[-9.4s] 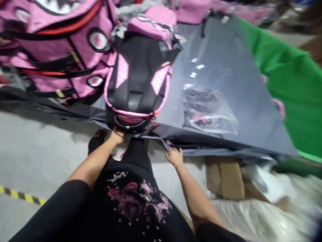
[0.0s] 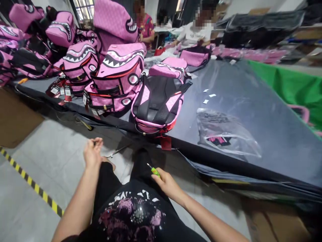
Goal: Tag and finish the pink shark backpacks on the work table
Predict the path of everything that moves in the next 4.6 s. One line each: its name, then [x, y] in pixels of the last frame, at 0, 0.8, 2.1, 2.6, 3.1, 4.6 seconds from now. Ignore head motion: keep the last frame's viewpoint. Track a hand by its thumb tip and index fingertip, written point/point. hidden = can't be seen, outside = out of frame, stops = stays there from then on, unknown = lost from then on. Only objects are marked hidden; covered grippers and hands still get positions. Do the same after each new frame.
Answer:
pink shark backpack with black padded back: [158, 104] [158, 104] [158, 104] [158, 104] [159, 105] [155, 125]
green marker pen: [155, 171] [161, 165] hidden hidden [194, 160] [180, 139]
left hand: [93, 137]/[97, 142] [160, 164]/[157, 161] unknown
right hand: [151, 172]/[156, 176] [158, 167]/[156, 164] unknown

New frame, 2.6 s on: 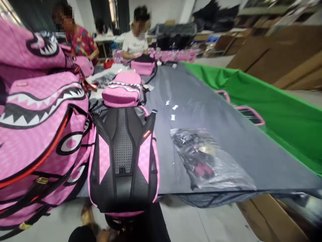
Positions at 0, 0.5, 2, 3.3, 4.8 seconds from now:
pink shark backpack with black padded back: [124, 161] [127, 164] [131, 181] [131, 178] [128, 173]
green marker pen: hidden [199, 235] [172, 210] [184, 182] [178, 181]

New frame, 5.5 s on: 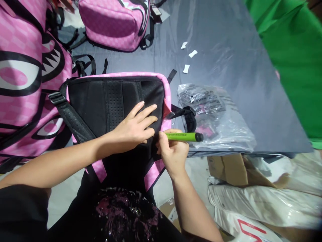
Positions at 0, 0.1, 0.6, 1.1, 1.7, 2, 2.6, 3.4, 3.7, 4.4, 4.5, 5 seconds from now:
pink shark backpack with black padded back: [120, 128] [120, 128] [120, 126] [127, 147] [145, 212] [143, 190] [142, 171] [141, 160] stops
green marker pen: [181, 136] [180, 135] [183, 133] [180, 136] [216, 193] [166, 180] [167, 184] [167, 149] [166, 149] [163, 150] stops
left hand: [147, 137]/[147, 133] [147, 137]/[147, 133] [147, 137]/[148, 134] [153, 140]/[146, 130] [157, 180]/[149, 166] [141, 144]/[153, 126] [140, 141]/[173, 119] [144, 129]/[159, 106] [146, 128]/[160, 107] [149, 128]/[160, 108] [149, 127]/[160, 108] [142, 130]/[159, 106]
right hand: [159, 133]/[161, 136] [159, 132]/[160, 136] [160, 130]/[161, 136] [161, 134]/[163, 137] [182, 179]/[181, 167] [155, 161]/[150, 164] [153, 175]/[151, 164] [156, 149]/[150, 144] [157, 150]/[155, 147] [157, 150]/[150, 150] stops

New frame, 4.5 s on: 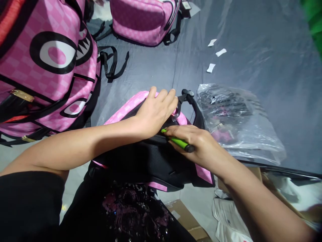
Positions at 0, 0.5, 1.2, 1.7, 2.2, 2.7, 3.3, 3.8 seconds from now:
pink shark backpack with black padded back: [152, 147] [153, 148] [156, 161] [155, 161] [149, 157] [145, 155] [145, 154] [144, 151]
green marker pen: [178, 141] [179, 141] [171, 144] [153, 140] [151, 135] [145, 133] [151, 133] [148, 133]
left hand: [165, 119]/[181, 101] [159, 121]/[179, 99] [136, 118]/[172, 96] [124, 116]/[152, 83] [128, 115]/[143, 84] stops
right hand: [172, 141]/[165, 140] [173, 141]/[167, 138] [166, 146]/[160, 140] [147, 140]/[142, 134] [142, 134]/[138, 129] [139, 131]/[139, 127] [142, 133]/[139, 127] [141, 133]/[138, 127]

